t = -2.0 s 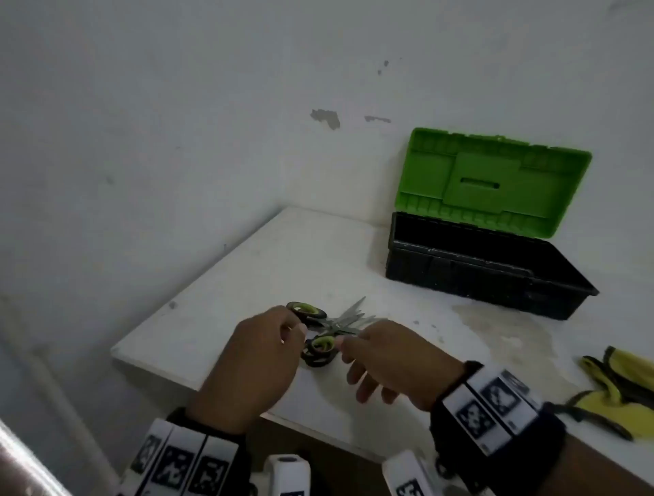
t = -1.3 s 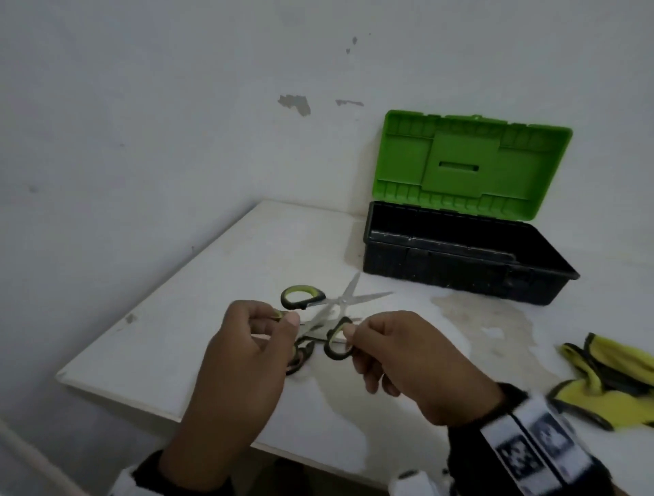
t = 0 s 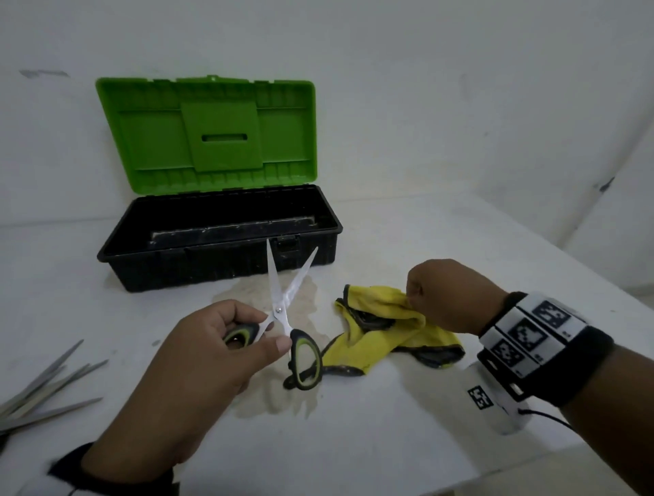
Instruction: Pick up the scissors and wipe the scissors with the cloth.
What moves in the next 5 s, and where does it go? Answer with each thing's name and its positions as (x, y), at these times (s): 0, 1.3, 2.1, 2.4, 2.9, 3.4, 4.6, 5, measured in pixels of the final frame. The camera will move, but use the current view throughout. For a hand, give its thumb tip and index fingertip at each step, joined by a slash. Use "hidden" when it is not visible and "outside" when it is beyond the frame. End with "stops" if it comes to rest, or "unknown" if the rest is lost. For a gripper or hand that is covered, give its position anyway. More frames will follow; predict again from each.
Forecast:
scissors with black and green handles: (279, 310) (196, 317) (203, 320) (202, 321) (197, 320) (194, 327) (186, 321) (184, 324)
yellow and dark gray cloth: (383, 329) (260, 385) (261, 388) (264, 386) (263, 370) (272, 355) (265, 366) (250, 367)
left hand: (292, 341)/(273, 324) (219, 348)/(183, 341) (226, 350)/(190, 345) (223, 351)/(187, 346) (218, 348)/(182, 346) (210, 357)/(178, 353) (208, 344)/(168, 343) (211, 351)/(165, 351)
right hand: (417, 294)/(424, 301) (212, 316)/(218, 307) (215, 299)/(227, 315) (217, 295)/(232, 314) (222, 282)/(235, 305) (243, 268)/(254, 292) (224, 284)/(238, 302) (212, 281)/(228, 307)

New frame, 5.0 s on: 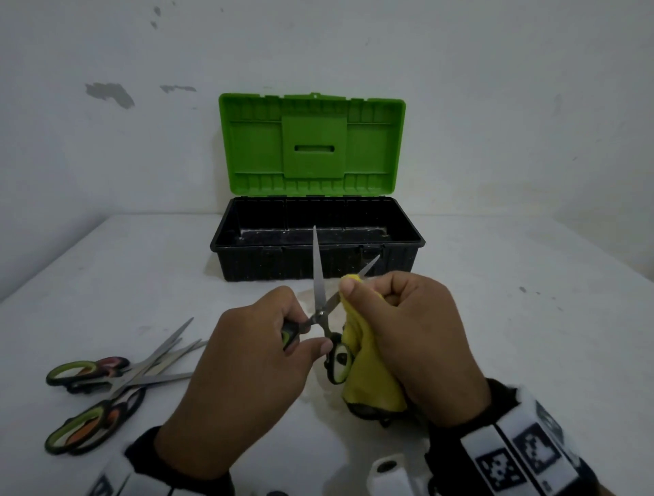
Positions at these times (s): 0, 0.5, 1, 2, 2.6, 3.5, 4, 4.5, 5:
scissors with black and green handles: (321, 315) (321, 317) (319, 323) (319, 322) (324, 328) (324, 324) (318, 327) (324, 321) (322, 323)
yellow and dark gray cloth: (370, 363) (383, 346) (380, 363) (388, 370) (394, 363) (393, 349) (386, 364) (397, 344) (429, 346)
left hand: (340, 343)/(308, 337) (339, 343)/(308, 339) (337, 346)/(303, 340) (340, 356)/(307, 347) (352, 372)/(309, 360) (339, 363)/(304, 354) (339, 372)/(300, 358) (343, 358)/(309, 340) (315, 343)/(305, 328)
right hand: (346, 281)/(353, 305) (366, 263)/(372, 291) (356, 272)/(367, 300) (351, 294)/(363, 312) (364, 288)/(374, 307) (375, 273)/(381, 297) (362, 284)/(370, 305) (383, 258)/(389, 288) (425, 255)/(430, 292)

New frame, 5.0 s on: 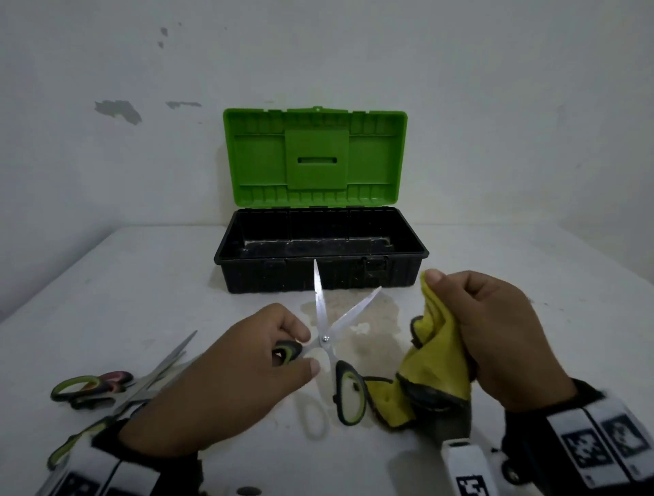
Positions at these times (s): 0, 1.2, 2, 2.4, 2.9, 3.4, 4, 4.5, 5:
scissors with black and green handles: (325, 340) (341, 340) (338, 333) (343, 323) (332, 319) (322, 308) (315, 314) (316, 315) (308, 318)
yellow and dark gray cloth: (434, 363) (428, 376) (386, 347) (392, 358) (379, 357) (374, 365) (374, 362) (385, 354) (376, 368)
left hand: (319, 360)/(308, 345) (283, 294)/(310, 305) (302, 292)/(320, 305) (311, 280)/(325, 294) (299, 276)/(310, 290) (288, 266)/(299, 281) (280, 271)/(292, 286) (278, 271)/(292, 283) (272, 271)/(285, 289)
right hand: (429, 271)/(435, 307) (384, 317)/(398, 314) (356, 348)/(354, 326) (350, 311)/(361, 320) (341, 308)/(350, 318) (343, 288)/(353, 303) (346, 282)/(361, 302) (362, 270)/(373, 290) (344, 282)/(360, 305)

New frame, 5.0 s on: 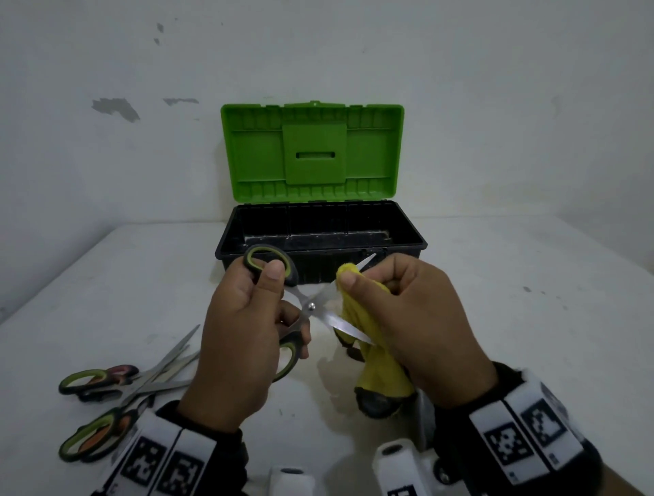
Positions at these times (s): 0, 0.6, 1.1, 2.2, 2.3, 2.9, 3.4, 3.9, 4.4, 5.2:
yellow and dark gray cloth: (378, 353) (371, 355) (389, 335) (367, 356) (377, 341) (371, 339) (397, 319) (380, 366) (380, 352) (375, 350)
left hand: (275, 261)/(287, 279) (274, 264)/(290, 280) (278, 262)/(292, 279) (312, 281)/(306, 293) (313, 282)/(307, 293) (313, 278)/(302, 293) (277, 257)/(282, 277) (272, 260)/(291, 270) stops
right hand: (345, 271)/(361, 293) (343, 274)/(356, 297) (374, 250)/(381, 274) (347, 271)/(358, 293) (359, 260)/(370, 285) (357, 256)/(369, 284) (386, 236)/(393, 261) (335, 296)/(347, 308) (349, 275)/(361, 291) (357, 268)/(369, 284)

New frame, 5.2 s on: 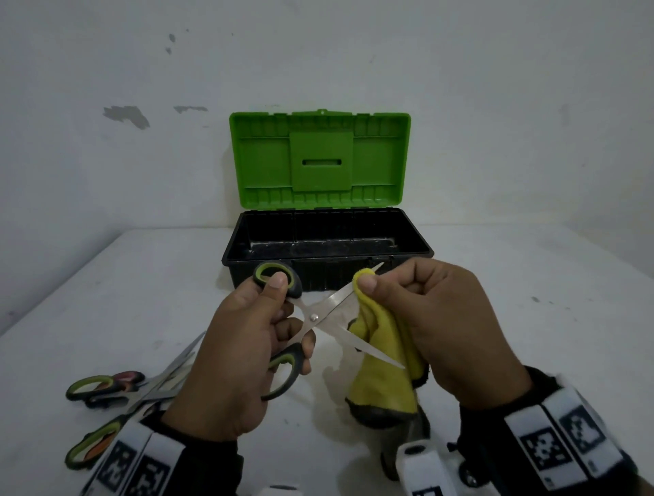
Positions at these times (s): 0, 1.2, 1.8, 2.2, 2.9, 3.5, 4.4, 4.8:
scissors with black and green handles: (314, 318) (313, 318) (312, 292) (344, 296) (319, 286) (326, 292) (331, 296) (331, 298)
yellow and dark gray cloth: (384, 363) (382, 367) (430, 358) (402, 380) (394, 386) (413, 341) (381, 355) (385, 353)
left hand: (283, 273)/(303, 284) (283, 272)/(300, 286) (287, 260)/(296, 265) (342, 310)/(336, 300) (336, 301)/(319, 296) (359, 318)/(310, 324) (362, 327)/(312, 330) (363, 333)/(310, 335)
right hand: (366, 279)/(378, 295) (363, 284)/(373, 299) (392, 271)/(401, 287) (348, 267)/(353, 318) (368, 308)/(374, 333) (380, 275)/(394, 265) (343, 273)/(362, 290) (349, 267)/(370, 285)

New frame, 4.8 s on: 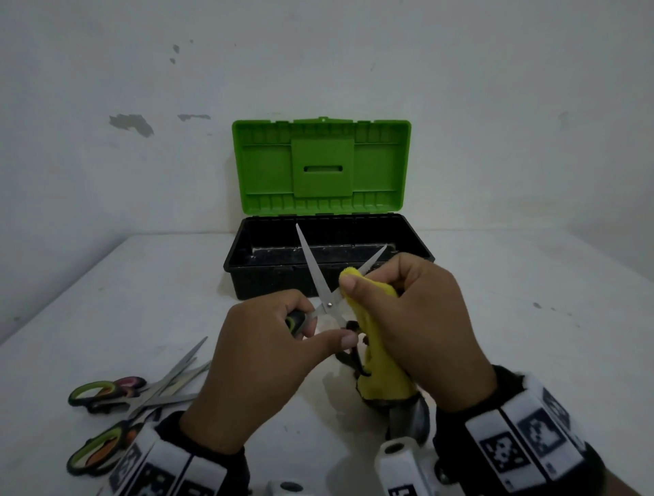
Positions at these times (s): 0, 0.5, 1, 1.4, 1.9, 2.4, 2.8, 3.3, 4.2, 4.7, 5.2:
scissors with black and green handles: (330, 305) (331, 304) (323, 306) (324, 308) (325, 305) (324, 305) (325, 308) (328, 313) (329, 264) (305, 276) (320, 293)
yellow and dark gray cloth: (383, 360) (390, 343) (379, 352) (391, 338) (385, 356) (387, 372) (384, 366) (403, 340) (362, 389) (347, 423) (411, 343)
left hand: (361, 340)/(308, 341) (372, 344)/(311, 339) (364, 347)/(302, 342) (366, 350)/(298, 348) (366, 348)/(301, 345) (360, 339)/(304, 341) (364, 348)/(306, 344) (369, 355)/(303, 349) (287, 264)/(302, 260) (257, 254)/(284, 270) (283, 252)/(301, 275)
right hand: (348, 274)/(369, 291) (365, 252)/(383, 273) (349, 265)/(369, 285) (366, 251)/(382, 271) (355, 264)/(373, 283) (339, 295)/(366, 306) (339, 290)/(365, 305) (376, 257)/(395, 277) (337, 314)/(348, 326) (306, 353)/(330, 359) (369, 274)/(386, 283)

